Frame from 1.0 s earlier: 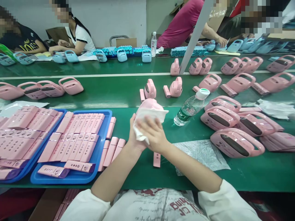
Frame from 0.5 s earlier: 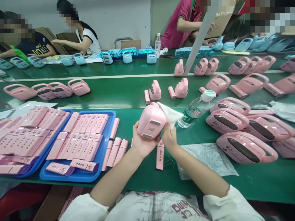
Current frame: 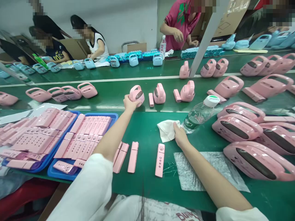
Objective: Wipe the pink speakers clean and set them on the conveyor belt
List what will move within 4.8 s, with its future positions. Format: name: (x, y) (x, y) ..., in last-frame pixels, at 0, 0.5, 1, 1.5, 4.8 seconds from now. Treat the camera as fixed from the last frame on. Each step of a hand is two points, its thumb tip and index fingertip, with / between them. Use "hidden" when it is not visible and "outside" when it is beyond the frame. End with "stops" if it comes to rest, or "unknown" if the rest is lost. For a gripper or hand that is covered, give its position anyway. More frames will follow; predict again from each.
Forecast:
pink speaker with handle: (258, 161) (258, 161) (258, 161) (258, 161) (142, 129)
white wiping cloth: (167, 130) (167, 131) (167, 131) (165, 131) (211, 96)
pink stick microphone: (133, 157) (133, 157) (133, 154) (128, 98) (130, 101)
left hand: (140, 102)/(131, 96) (137, 101)/(127, 95) (139, 143)/(140, 136) (131, 103)/(129, 100) (142, 139)/(147, 126)
right hand: (173, 121)/(168, 125) (171, 124)/(165, 127) (171, 124)/(165, 129) (169, 124)/(163, 128) (208, 97)/(207, 102)

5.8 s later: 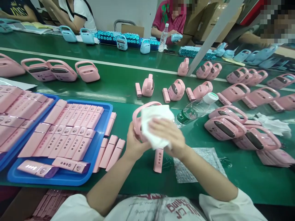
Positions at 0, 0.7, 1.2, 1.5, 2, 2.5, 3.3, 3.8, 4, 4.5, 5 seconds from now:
pink speaker with handle: hidden (165, 131) (163, 128) (169, 138) (149, 117) (144, 117) (133, 85) (137, 82) (140, 81) stops
white wiping cloth: (156, 123) (186, 114) (169, 121) (168, 120) (172, 113) (146, 133) (159, 125) (160, 125) (161, 123) (161, 124) (159, 126)
pink stick microphone: (159, 158) (159, 158) (159, 158) (159, 158) (159, 158) (159, 158) (159, 158) (159, 158) (159, 158) (153, 103) (142, 85)
right hand: (164, 139)/(152, 129) (179, 105)/(178, 116) (172, 121)/(161, 118) (164, 129)/(151, 121) (177, 108)/(160, 104) (143, 145)/(131, 142) (167, 115)/(160, 121) (169, 114)/(160, 120) (171, 113)/(161, 118) (170, 114)/(161, 120) (166, 116)/(160, 123)

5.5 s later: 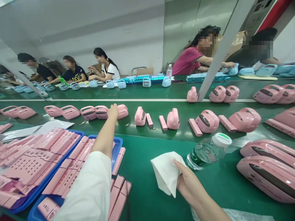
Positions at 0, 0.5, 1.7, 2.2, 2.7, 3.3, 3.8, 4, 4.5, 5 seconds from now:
pink speaker with handle: (121, 112) (134, 138) (159, 162) (173, 177) (166, 168) (160, 168) (158, 161) (159, 163) (158, 175) (166, 194)
white wiping cloth: (167, 172) outside hidden hidden (289, 149) (265, 126) (146, 182) (145, 184) (184, 183) (168, 158)
clear bottle with green label: (207, 152) (207, 152) hidden hidden (220, 159) (210, 151) stops
left hand: (120, 109)/(117, 106) (126, 132)/(132, 130) (165, 184)/(149, 158) (167, 187)/(170, 178) (163, 182)/(157, 163) (160, 201)/(153, 167) (151, 182)/(152, 167) (152, 183)/(152, 172) (150, 204)/(154, 168) outside/(164, 183)
right hand: (171, 157)/(168, 157) (290, 158)/(290, 143) unknown

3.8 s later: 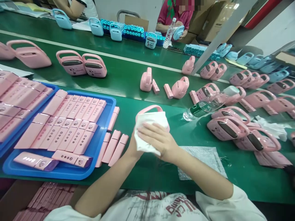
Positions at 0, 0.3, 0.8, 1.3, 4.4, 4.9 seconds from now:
pink speaker with handle: (152, 120) (153, 121) (155, 128) (163, 138) hidden (163, 136)
white wiping cloth: (150, 130) (151, 130) (184, 127) (175, 109) (169, 134) (184, 113)
left hand: (154, 130)/(150, 122) (153, 132)/(151, 126) (158, 142)/(155, 121) (164, 156)/(166, 130) unknown
right hand: (149, 144)/(139, 133) (153, 142)/(142, 129) (188, 137)/(175, 118) (176, 106)/(167, 113) (166, 151)/(164, 129) (186, 115)/(171, 122)

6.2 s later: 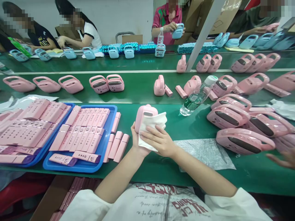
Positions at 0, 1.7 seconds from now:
pink speaker with handle: (115, 83) (122, 81)
white wiping cloth: (152, 129) (144, 66)
right hand: (149, 146)/(140, 137) (142, 68)/(145, 68)

